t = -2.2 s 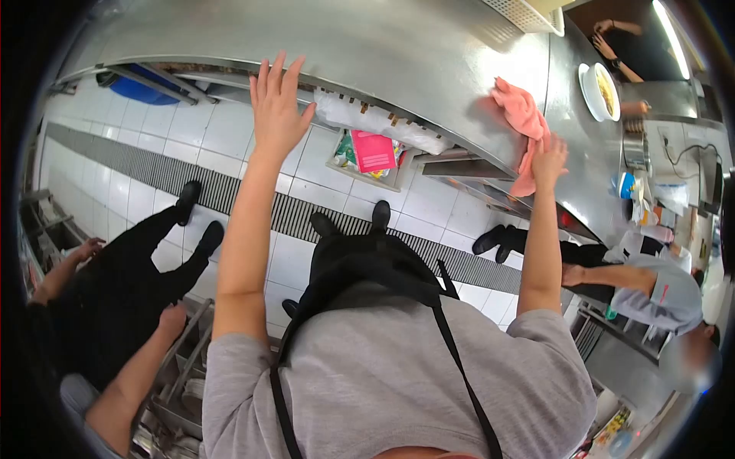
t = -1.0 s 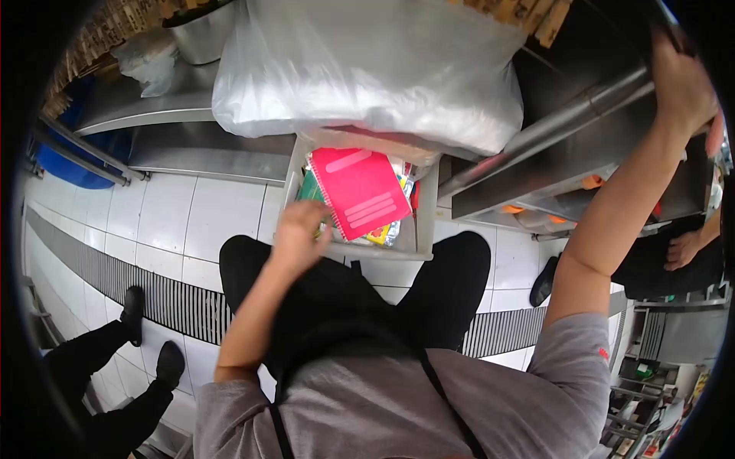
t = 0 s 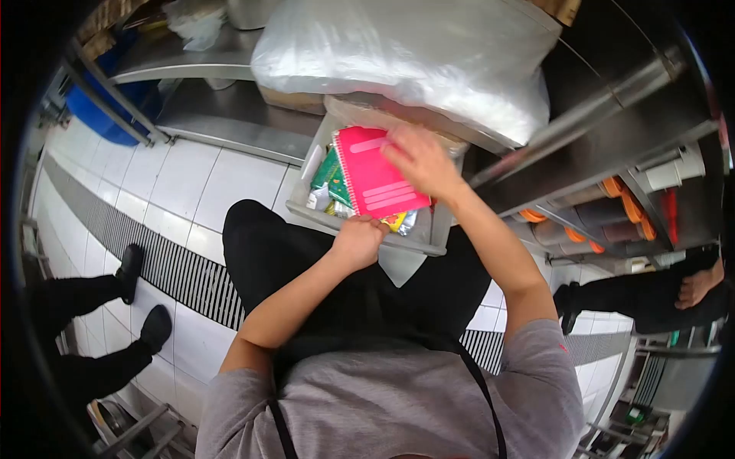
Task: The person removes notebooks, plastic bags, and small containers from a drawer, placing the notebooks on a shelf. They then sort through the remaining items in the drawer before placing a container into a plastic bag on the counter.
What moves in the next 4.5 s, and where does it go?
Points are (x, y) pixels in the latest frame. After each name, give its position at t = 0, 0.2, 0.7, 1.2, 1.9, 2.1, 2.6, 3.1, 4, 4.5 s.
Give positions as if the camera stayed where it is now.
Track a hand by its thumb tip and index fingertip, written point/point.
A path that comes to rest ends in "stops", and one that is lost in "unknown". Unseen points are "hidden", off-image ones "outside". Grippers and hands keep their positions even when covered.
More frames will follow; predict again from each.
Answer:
gray plastic drawer bin: (373, 181) (373, 183) (374, 204) stops
pink spiral notebook with label stripes: (380, 172) (380, 172) (370, 201) (436, 190) (274, 253) (275, 255) (280, 257) (287, 222) (286, 194) (328, 198)
green cartoon notebook in plastic cover: (333, 174) (333, 174) (333, 174) (364, 201) (292, 311) (297, 311) (297, 313) (316, 302) (377, 266) (332, 282)
pink 'No Kpop No Life' notebook: hidden hidden hidden hidden (426, 186) (427, 178) (428, 185) (409, 210) (476, 149) (387, 198)
left hand: (374, 239)/(377, 232) (377, 246)/(377, 234) (373, 281)/(379, 265) (331, 210)/(331, 213) (252, 251)/(254, 241) (252, 255)/(253, 245) (255, 257)/(255, 242) (250, 227)/(264, 206) (240, 183)/(268, 139) (299, 186)/(275, 159)
right hand: (399, 158)/(388, 143) (405, 135)/(401, 118) (399, 168)/(413, 148) (455, 196)/(462, 181) (326, 237)/(321, 210) (425, 182)/(428, 173) (420, 182)/(421, 180) (398, 203)/(397, 187) (550, 122)/(533, 111) (392, 182)/(376, 178)

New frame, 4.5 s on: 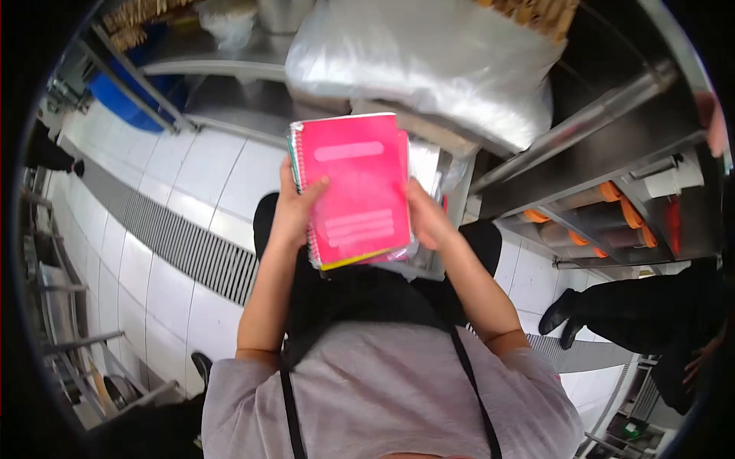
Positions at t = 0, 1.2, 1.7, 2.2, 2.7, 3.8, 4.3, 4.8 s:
pink spiral notebook with label stripes: (351, 187) (298, 254) (302, 246) stops
green cartoon notebook in plastic cover: (350, 259) (312, 308) (326, 296) stops
pink 'No Kpop No Life' notebook: (402, 189) (320, 317) (322, 311) (322, 311) (322, 311) hidden hidden hidden
stack of blue-printed eco bag packs: (423, 170) (388, 185) (393, 194) (391, 190) (390, 229) (399, 193) (388, 191) (403, 194)
left hand: (328, 175)/(307, 151) (255, 228)/(236, 217) (381, 187)/(364, 171) (379, 183)/(371, 172) (365, 207)/(375, 207) (372, 221)/(351, 217) (378, 229)/(366, 219) (376, 248)/(364, 212)
right hand: (406, 176)/(394, 172) (389, 192)/(388, 194) (433, 174)/(428, 172) (399, 202)/(398, 192) (427, 230)/(416, 219) (413, 235)/(433, 214) (395, 210)/(417, 203) (425, 202)/(425, 188)

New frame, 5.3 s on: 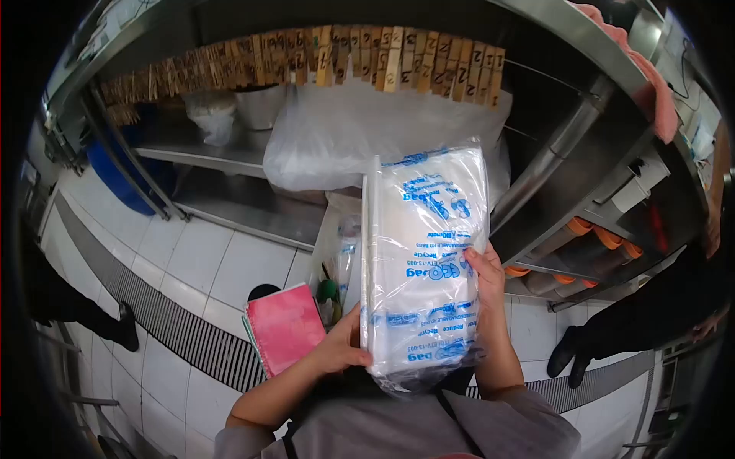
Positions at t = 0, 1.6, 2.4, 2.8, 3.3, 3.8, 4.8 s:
stack of blue-printed eco bag packs: (425, 266) (445, 149) hidden hidden hidden hidden hidden
teal 'Eat Sleep K-pop Repeat' notebook: (411, 278) (411, 278) (411, 278) (375, 291) (368, 270) (376, 286) (397, 329)
left hand: (370, 359)/(382, 295) (404, 121)/(408, 102) unknown
right hand: (467, 248)/(462, 225) (492, 179)/(487, 160) unknown

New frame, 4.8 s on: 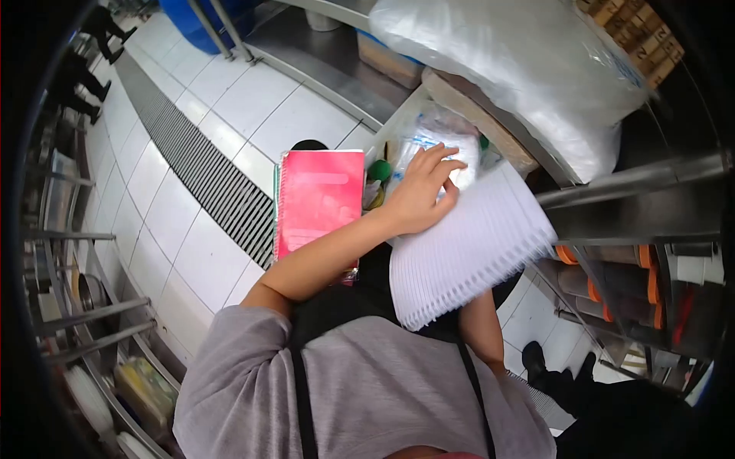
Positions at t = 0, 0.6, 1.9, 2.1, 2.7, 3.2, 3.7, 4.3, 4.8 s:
pink spiral notebook with label stripes: (322, 204) (323, 207) (292, 224) (274, 238) (299, 213) (235, 229) (287, 230) (283, 245) (258, 256)
green cartoon notebook in plastic cover: (318, 269) (318, 269) (318, 269) (318, 269) (318, 269) (318, 269) (318, 269) (318, 269) (254, 217)
pink 'No Kpop No Life' notebook: hidden hidden hidden (329, 180) (363, 137) (285, 190) (345, 246) (276, 186) (262, 231)
teal 'Eat Sleep K-pop Repeat' notebook: (471, 247) (443, 202) (342, 212) (323, 221) (440, 159) (343, 178) (318, 198) (309, 215) (269, 248)
left hand: (447, 183)/(458, 158) (275, 199)/(274, 192) (264, 220)/(259, 205) (249, 234)/(256, 215) (269, 198)/(272, 187) (210, 223)/(223, 216) (251, 206)/(259, 200) (252, 213)/(258, 201) (222, 272)/(199, 193)
right hand: (460, 209)/(446, 190) (462, 211)/(459, 194) (339, 219)/(347, 194) (329, 237)/(328, 213) (472, 189)/(474, 159) (371, 187)/(360, 165) (321, 204)/(319, 172) (329, 237)/(324, 193) (314, 257)/(303, 216)

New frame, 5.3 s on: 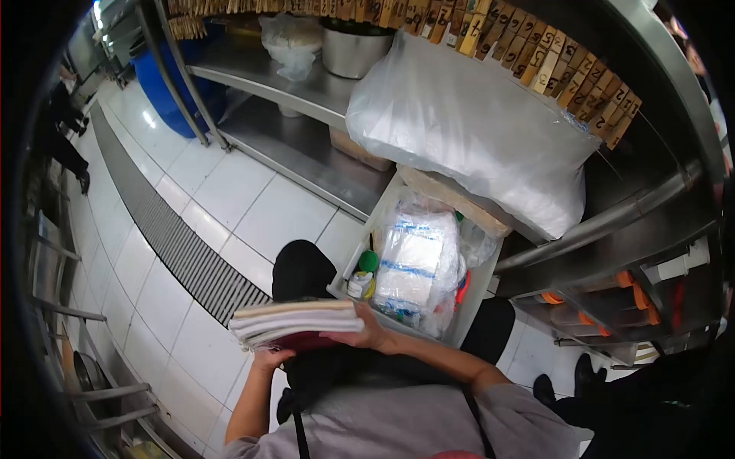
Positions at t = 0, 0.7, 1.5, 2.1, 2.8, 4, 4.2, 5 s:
pink spiral notebook with label stripes: (296, 337) (302, 82) stops
green cartoon notebook in plastic cover: (293, 305) (296, 113) (293, 115) (291, 118) (291, 118) hidden hidden hidden
pink 'No Kpop No Life' notebook: (294, 316) (284, 106) hidden hidden hidden hidden hidden hidden
teal 'Eat Sleep K-pop Repeat' notebook: (296, 326) (282, 101) hidden hidden hidden hidden hidden hidden
small white pack with blue stripe: (413, 259) (413, 259) (413, 262) (435, 266) (438, 258) (340, 290) (345, 294) (345, 294)
translucent plastic bag of white bags: hidden hidden hidden hidden (479, 251) (451, 249) (430, 257) (415, 256)
left hand: (292, 351)/(269, 304) (286, 82)/(285, 80) (310, 167)/(315, 162) (410, 256)/(412, 250) (410, 294)/(408, 270) (337, 279)/(321, 241) (411, 275)/(409, 257) (385, 255)/(384, 247)
right hand: (325, 333)/(320, 297) (443, 291)/(446, 278) (444, 248)/(451, 241) (469, 254)/(472, 231) (459, 284)/(463, 260) (496, 256)/(501, 239) (478, 248)/(484, 236) (484, 297)/(470, 276)

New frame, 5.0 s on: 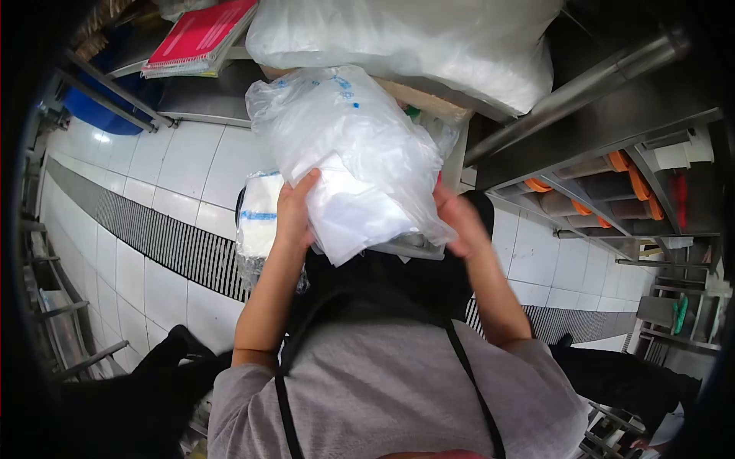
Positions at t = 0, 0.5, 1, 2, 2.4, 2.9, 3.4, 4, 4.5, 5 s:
translucent plastic bag of white bags: (354, 161) (371, 172) (366, 162) (410, 217) (373, 182) (404, 153) (391, 166) (405, 159) (400, 187) (411, 99)
left hand: (319, 169)/(321, 161) (334, 166)/(331, 155) (328, 163)/(329, 154) (420, 196)/(421, 176) (445, 232)/(449, 221) (322, 167)/(320, 158) (403, 239)/(403, 237) (326, 124)/(343, 102) (329, 83)/(340, 66) (289, 50)/(297, 41)
right hand: (446, 191)/(429, 171) (441, 175)/(453, 160) (423, 243)/(432, 212) (430, 220)/(424, 208) (423, 209)/(417, 197) (462, 161)/(444, 146) (414, 174)/(413, 164) (453, 161)/(459, 158) (531, 136)/(542, 143) (509, 142)/(505, 131)

